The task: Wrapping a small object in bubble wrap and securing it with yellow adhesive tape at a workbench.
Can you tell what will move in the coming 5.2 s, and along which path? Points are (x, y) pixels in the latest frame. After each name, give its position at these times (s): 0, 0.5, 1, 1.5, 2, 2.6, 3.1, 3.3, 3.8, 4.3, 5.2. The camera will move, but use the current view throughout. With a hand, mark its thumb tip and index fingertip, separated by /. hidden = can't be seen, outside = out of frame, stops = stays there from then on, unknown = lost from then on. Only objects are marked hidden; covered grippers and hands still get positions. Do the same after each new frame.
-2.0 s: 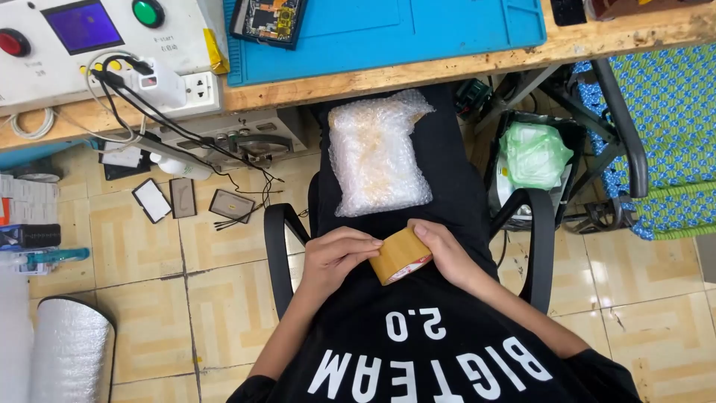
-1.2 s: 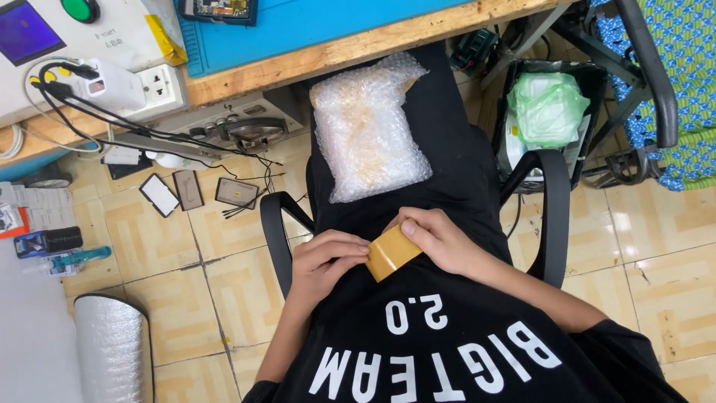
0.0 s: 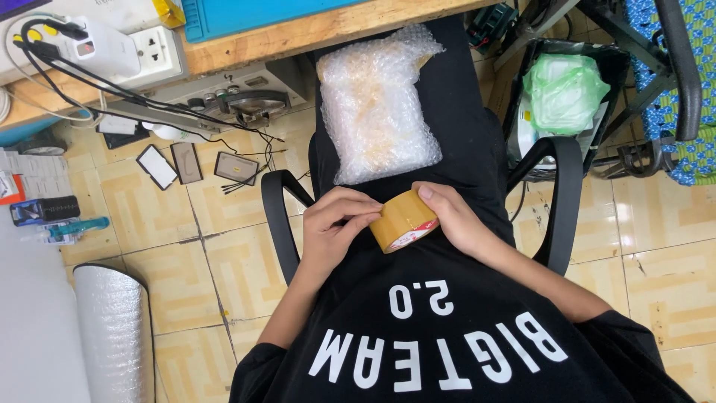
yellow tape roll: (404, 221) (408, 213) (408, 206) (391, 201) (381, 197) (331, 201) (337, 218) (331, 244) (311, 263) (308, 266) (317, 239)
bubble-wrapped package: (375, 106) (375, 106) (375, 106) (375, 106) (375, 106) (378, 106) (368, 122) (372, 136) (397, 175) (407, 202) (446, 158)
left hand: (380, 211)/(380, 204) (377, 198)/(377, 197) (378, 196)/(373, 190) (358, 178)/(364, 177) (327, 180)/(332, 179) (316, 143)/(322, 143) (331, 163)/(333, 164) (335, 185)/(339, 184) (341, 223)/(345, 223) (342, 233)/(343, 234) (350, 209)/(355, 212)
right hand: (427, 191)/(405, 202) (420, 170)/(400, 199) (415, 157)/(404, 185) (401, 197)/(392, 183) (407, 166)/(385, 198) (419, 28)/(418, 7) (366, 74)/(387, 58) (386, 105)/(413, 70) (428, 193)/(427, 113) (479, 189)/(441, 180) (455, 134)/(429, 120)

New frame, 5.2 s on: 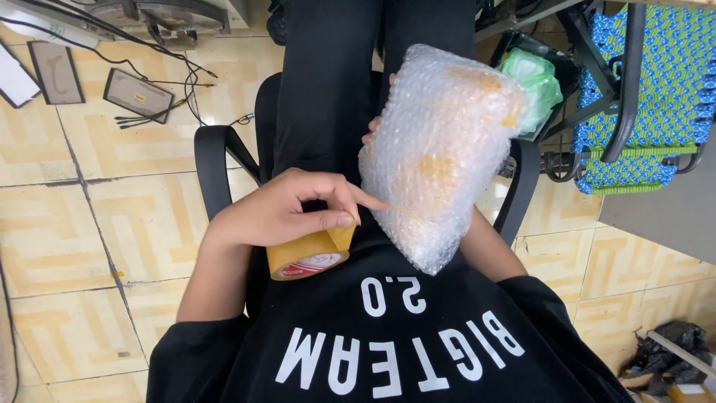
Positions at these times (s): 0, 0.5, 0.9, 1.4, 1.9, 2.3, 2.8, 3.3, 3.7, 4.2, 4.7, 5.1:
yellow tape roll: (308, 254) (321, 227) (314, 221) (311, 215) (313, 217) (321, 214) (327, 210) (320, 216) (307, 225) (304, 229) (315, 215) (318, 209)
bubble-wrapped package: (439, 154) (420, 132) (396, 131) (402, 130) (428, 133) (434, 131) (440, 123) (429, 125) (411, 133) (400, 147) (452, 109) (444, 154)
left hand: (353, 219)/(359, 224) (338, 174)/(339, 173) (362, 181)/(344, 157) (350, 178)/(347, 148) (341, 179)/(342, 143) (347, 165)/(349, 147) (341, 151)/(337, 150) (345, 182)/(339, 146) (330, 187)/(328, 137) (332, 185)/(327, 145) (309, 165)/(305, 157) (299, 157)/(297, 155)
right hand: (452, 129)/(421, 103) (443, 103)/(411, 92) (429, 125)/(443, 88) (457, 123)/(454, 98) (482, 141)/(469, 95) (453, 116)/(457, 88) (459, 109)/(467, 71) (451, 141)/(449, 71) (456, 179)/(444, 98) (424, 201)/(423, 110) (463, 97)/(447, 41) (434, 127)/(403, 78)

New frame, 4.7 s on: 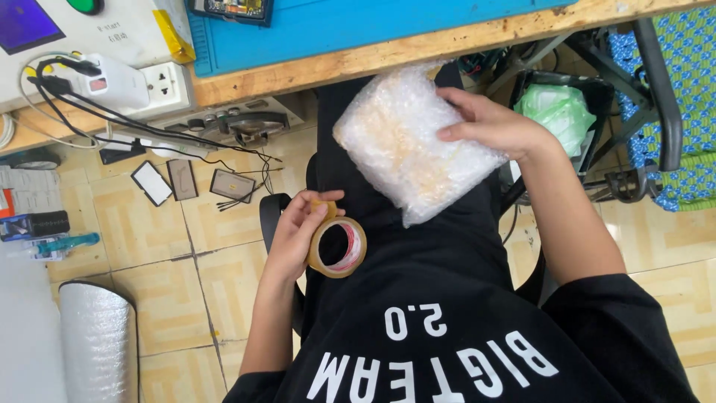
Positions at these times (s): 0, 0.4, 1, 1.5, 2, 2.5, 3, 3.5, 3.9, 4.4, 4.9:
yellow tape roll: (337, 246) (334, 239) (350, 239) (353, 235) (344, 202) (355, 190) (350, 194) (366, 191) (376, 201) (394, 193) (333, 171)
bubble-wrapped package: (416, 143) (414, 178) (407, 175) (407, 175) (407, 175) (407, 175) (420, 174) (426, 180) (440, 183) (470, 186) (420, 223)
left hand: (327, 206)/(325, 201) (315, 200)/(313, 199) (293, 185)/(294, 188) (271, 186)/(271, 189) (332, 112)/(333, 120) (369, 106)/(365, 110) (378, 126)/(364, 96) (343, 166)/(365, 134) (367, 185)/(387, 155) (389, 224)/(381, 163) (383, 246)/(359, 187)
right hand: (439, 134)/(425, 97) (419, 161)/(396, 130) (352, 273)/(359, 252) (352, 277)/(374, 252) (347, 241)/(352, 219) (348, 222)/(357, 206) (356, 231)/(362, 213) (382, 216)/(375, 211) (393, 227)/(381, 220) (416, 226)/(395, 187) (324, 184)/(325, 171)

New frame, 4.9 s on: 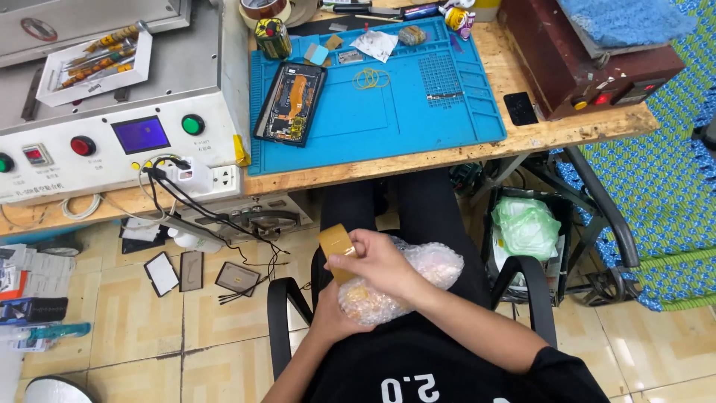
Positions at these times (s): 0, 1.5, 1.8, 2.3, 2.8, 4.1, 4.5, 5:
yellow tape roll: (339, 252) (341, 265) (345, 222) (343, 214) (347, 219) (391, 261) (384, 209) (391, 210)
bubble-wrapped package: (403, 280) (339, 245) (349, 238) (349, 235) (339, 232) (366, 201) (364, 196) (373, 187)
left hand: (379, 326)/(359, 273) (344, 299)/(326, 245) (360, 291)/(323, 224) (365, 283)/(330, 232) (373, 266)/(312, 213) (363, 248)/(353, 204) (363, 238)/(335, 190) (360, 231)/(350, 196)
right hand: (332, 261)/(333, 252) (335, 252)/(329, 253) (344, 251)/(347, 225) (343, 230)/(344, 207) (343, 215)/(343, 213) (376, 231)/(382, 255) (391, 192)/(386, 198) (396, 183)/(400, 211)

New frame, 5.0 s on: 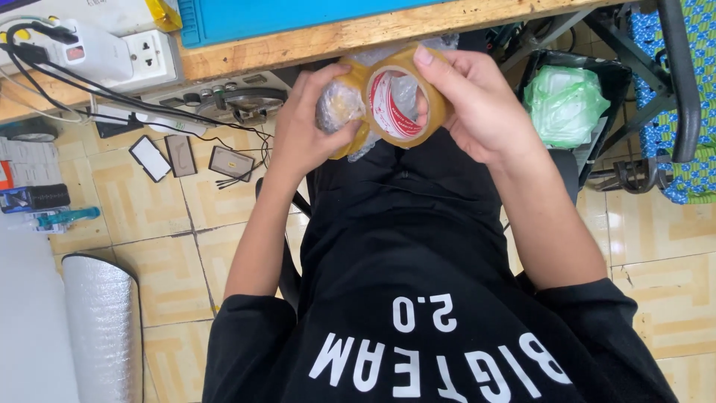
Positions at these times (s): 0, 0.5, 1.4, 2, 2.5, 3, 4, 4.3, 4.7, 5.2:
yellow tape roll: (405, 103) (403, 120) (370, 175) (362, 191) (370, 187) (366, 177) (299, 160) (287, 143) (311, 178) (376, 220)
bubble-wrapped package: (378, 92) (381, 86) (378, 93) (374, 97) (362, 103) (354, 105) (372, 148) (364, 148) (368, 143) (362, 149)
left hand: (358, 125)/(344, 72) (357, 110)/(348, 77) (327, 124)/(331, 90) (342, 108)/(315, 85) (298, 82)/(316, 99) (268, 122)/(272, 96) (349, 203)/(324, 169) (336, 187)/(321, 151) (338, 185)/(321, 151) (325, 177)/(319, 145)
right hand: (416, 56)/(419, 105) (400, 76)/(409, 127) (350, 150)/(354, 167) (341, 164)/(354, 189) (347, 164)/(368, 190) (343, 159)/(358, 169) (312, 200)/(313, 148) (291, 159)/(288, 134) (309, 172)/(304, 156) (360, 203)/(376, 200)

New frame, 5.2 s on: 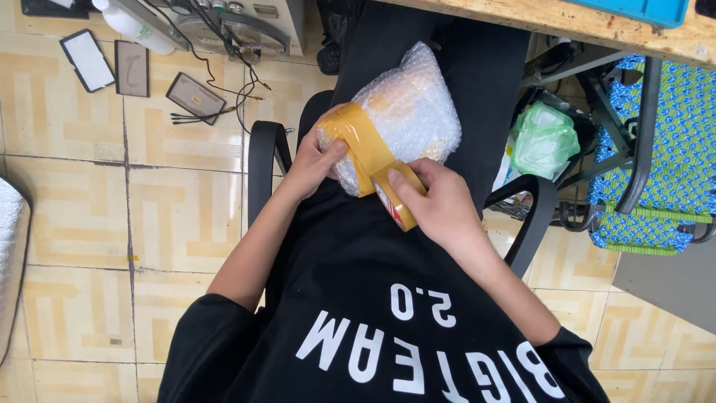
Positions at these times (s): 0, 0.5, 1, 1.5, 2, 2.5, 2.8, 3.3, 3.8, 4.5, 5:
yellow tape roll: (399, 197) (425, 193) (433, 188) (366, 72) (363, 130) (430, 207) (446, 204) (458, 182) (341, 84) (364, 115) (432, 183)
bubble-wrapped package: (392, 123) (426, 117) (441, 112) (409, 110) (401, 116) (406, 126) (433, 142) (442, 138) (399, 131) (380, 132) (399, 130)
left hand: (349, 140)/(342, 106) (364, 103)/(367, 119) (394, 141)/(426, 135) (362, 141)/(342, 117) (337, 147)/(334, 125) (349, 143)/(347, 122) (359, 140)/(368, 132) (415, 220)/(412, 140) (368, 144)/(350, 122) (356, 148)/(346, 121) (349, 131)/(350, 116)
right hand: (392, 175)/(400, 177) (425, 157)/(433, 175) (426, 144)/(439, 163) (354, 116)/(381, 45) (356, 161)/(368, 97) (415, 222)/(411, 176) (430, 221)/(425, 153) (443, 188)/(452, 148) (345, 115)/(330, 52) (362, 120)/(337, 72) (431, 194)/(406, 157)

